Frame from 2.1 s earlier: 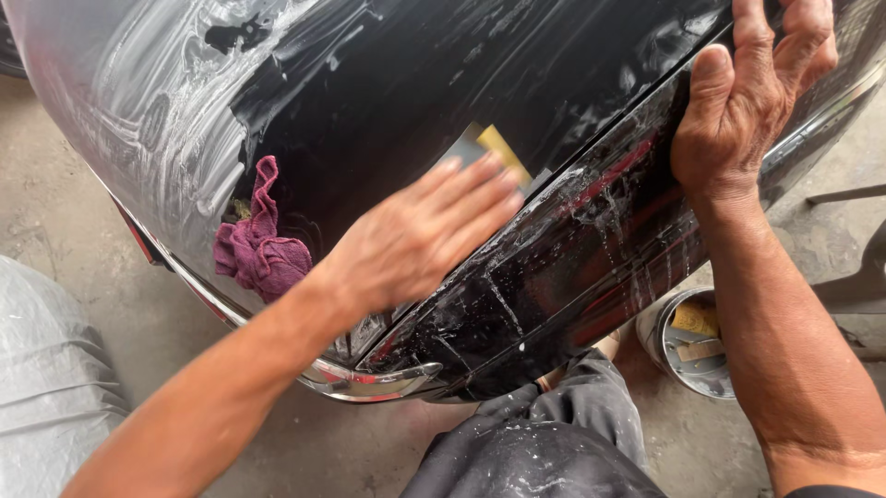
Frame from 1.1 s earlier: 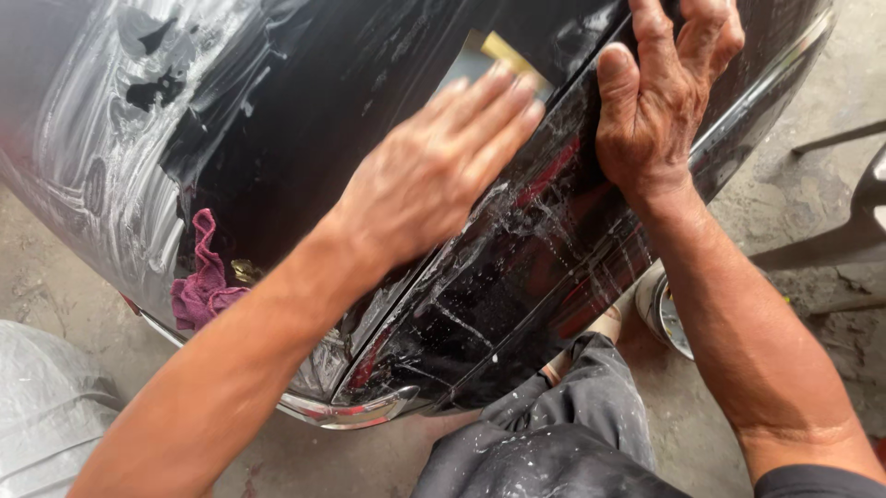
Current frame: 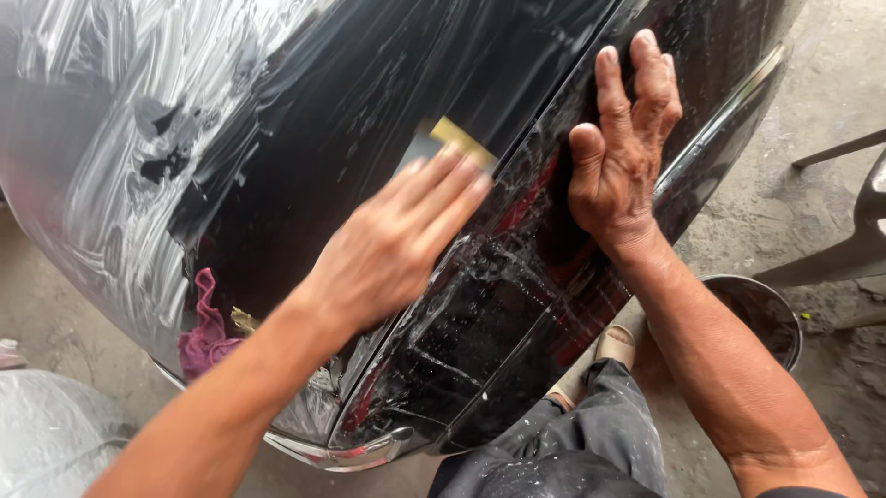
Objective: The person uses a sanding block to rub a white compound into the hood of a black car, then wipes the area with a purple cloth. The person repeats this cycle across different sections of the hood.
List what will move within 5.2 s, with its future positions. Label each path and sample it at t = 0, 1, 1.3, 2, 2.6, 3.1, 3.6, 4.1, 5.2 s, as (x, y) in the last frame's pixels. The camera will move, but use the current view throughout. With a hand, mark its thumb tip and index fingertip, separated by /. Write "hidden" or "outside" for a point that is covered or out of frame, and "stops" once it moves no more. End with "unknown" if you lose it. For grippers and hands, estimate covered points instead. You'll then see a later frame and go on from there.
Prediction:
yellow sanding block with gray sandpaper: (446, 155) (560, 8) outside hidden hidden outside outside outside outside
left hand: (430, 223)/(479, 176) (532, 95)/(589, 33) (557, 46)/outside outside outside outside outside outside outside
right hand: (580, 134)/(606, 51) (594, 133)/(616, 57) (583, 129)/(606, 60) (610, 113)/(642, 39) (612, 111)/(640, 37) (613, 113)/(636, 41) (614, 106)/(642, 30) (614, 108)/(640, 34) (607, 117)/(633, 46)

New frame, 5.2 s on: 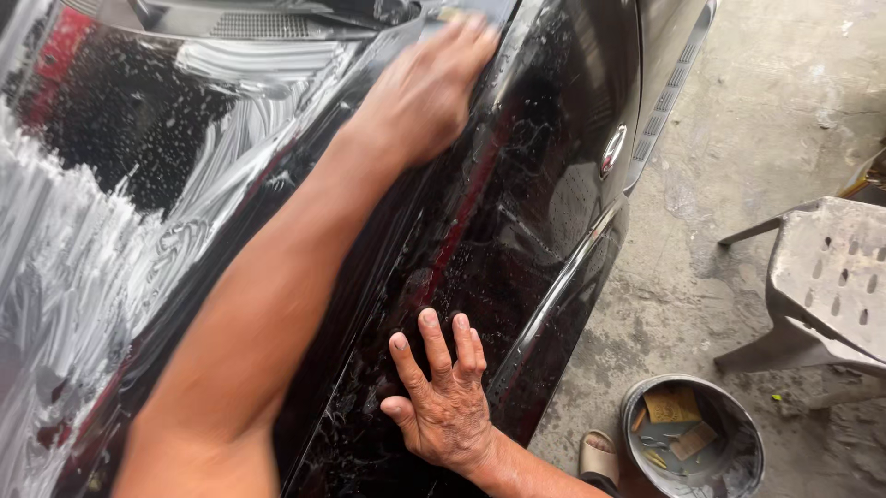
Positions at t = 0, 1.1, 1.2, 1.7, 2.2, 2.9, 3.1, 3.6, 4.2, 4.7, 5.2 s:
yellow sanding block with gray sandpaper: (457, 22) (358, 211) (341, 243) (361, 210) (330, 270) (289, 350) (233, 470) (218, 440) (211, 393) (258, 289) (296, 175)
left hand: (456, 73)/(488, 35) (430, 118)/(449, 89) (350, 279)/(374, 242) (356, 266)/(390, 221) unknown

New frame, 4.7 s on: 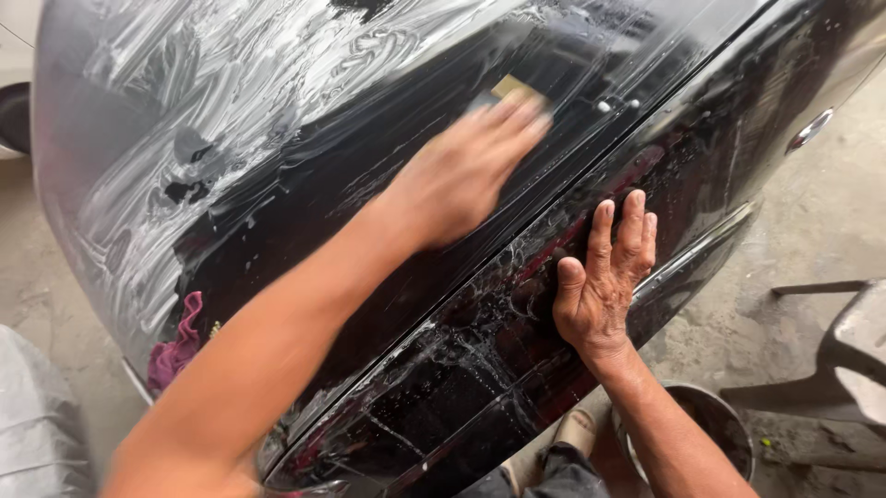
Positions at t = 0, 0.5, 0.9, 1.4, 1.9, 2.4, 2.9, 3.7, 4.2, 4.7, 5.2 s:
yellow sanding block with gray sandpaper: (507, 102) (580, 0) (575, 99) (568, 235) (378, 228) (384, 215) (364, 277) (419, 143) (412, 152) (441, 138) (438, 163)
purple cloth: (173, 354) (173, 354) (173, 354) (173, 354) (191, 373) (215, 275) (212, 253) (208, 217) (206, 224) (217, 218) (216, 222)
left hand: (505, 156)/(534, 118) (599, 50)/(624, 9) (590, 164)/(599, 98) (439, 326)/(421, 227) (219, 395)/(167, 358) (225, 271)/(211, 277) (350, 122)/(339, 110) (233, 238)/(208, 222) (221, 244)/(203, 229) (230, 243)/(210, 228) (221, 243)/(208, 228)
right hand: (568, 259)/(607, 202) (571, 254)/(609, 200) (547, 258)/(626, 201) (548, 227)/(542, 185) (360, 261)/(389, 193) (368, 236)/(369, 185) (350, 297)/(343, 250) (390, 166)/(408, 120) (386, 177)/(401, 130) (416, 168)/(432, 125) (406, 193)/(419, 139)

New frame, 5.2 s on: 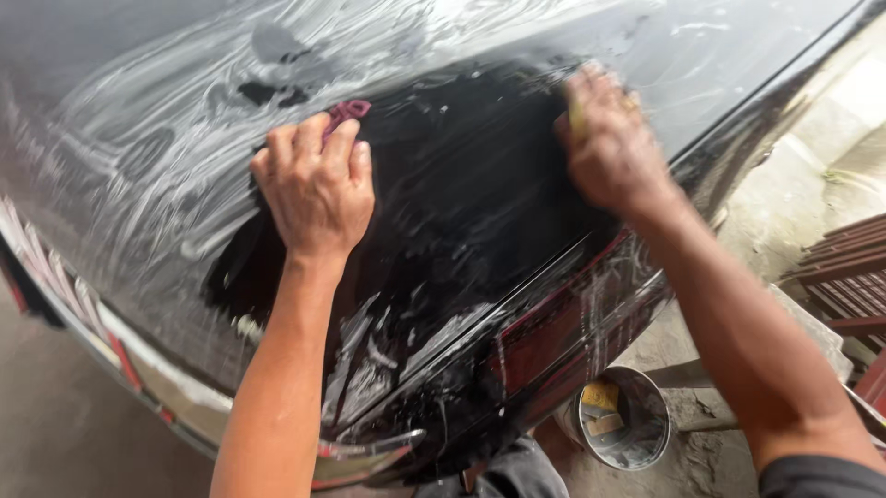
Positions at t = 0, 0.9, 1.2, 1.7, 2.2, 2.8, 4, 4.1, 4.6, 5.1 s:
yellow sanding block with gray sandpaper: (590, 108) (451, 227) (579, 122) (654, 98) (622, 180) (665, 79) (490, 102) (623, 40) (415, 137) (439, 99)
purple cloth: (327, 129) (334, 129) (331, 130) (332, 123) (290, 223) (282, 210) (275, 187) (272, 181) (275, 181) (271, 189)
left hand: (364, 145)/(352, 125) (360, 148)/(352, 134) (357, 149)/(350, 134) (365, 143)/(353, 125) (326, 216)/(313, 206) (313, 208)/(297, 197) (295, 193)/(289, 192) (292, 190)/(288, 190) (293, 197)/(286, 189) (304, 192)/(287, 184)
right hand: (553, 131)/(565, 86) (474, 238)/(473, 184) (535, 156)/(562, 108) (610, 127)/(632, 89) (570, 205)/(545, 173) (624, 108)/(605, 73) (496, 117)/(470, 86) (596, 59)/(578, 30) (438, 150)/(407, 119) (454, 111)/(422, 83)

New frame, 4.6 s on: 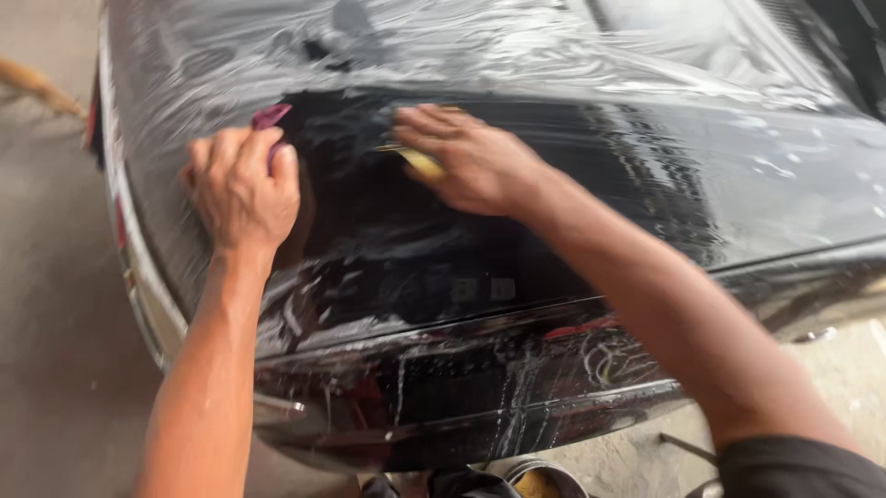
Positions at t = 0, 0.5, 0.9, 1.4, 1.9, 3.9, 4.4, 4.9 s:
yellow sanding block with gray sandpaper: (418, 152) (467, 129) (651, 175) (509, 204) (352, 210) (543, 246) (481, 226) (351, 230)
purple cloth: (263, 131) (256, 136) (254, 141) (255, 141) (254, 142) hidden (258, 164) (257, 162)
right hand: (433, 174)/(420, 133) (475, 146)/(457, 108) (612, 191)/(593, 146) (504, 229)/(467, 182) (377, 239)/(339, 199) (542, 265)/(477, 236) (483, 251)/(431, 215) (388, 250)/(340, 214)

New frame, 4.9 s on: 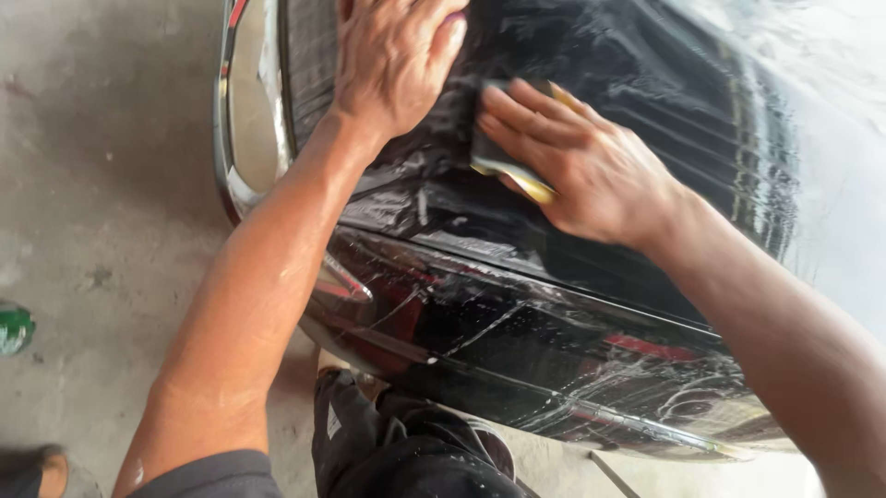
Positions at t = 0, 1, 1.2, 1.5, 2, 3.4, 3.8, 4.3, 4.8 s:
yellow sanding block with gray sandpaper: (516, 152) (680, 137) (512, 59) (768, 186) (683, 151) (654, 133) (488, 57) outside (635, 130)
purple cloth: (455, 15) outside outside outside outside outside stops
left hand: (448, 31)/(456, 10) (459, 16)/outside (451, 17)/outside (457, 19)/outside (437, 4)/outside outside outside outside outside
right hand: (541, 195)/(518, 129) (653, 157)/(647, 92) (520, 91)/(507, 34) (721, 189)/(721, 123) (651, 169)/(633, 109) (623, 152)/(607, 86) (506, 85)/(484, 30) (487, 28)/outside (630, 158)/(600, 93)

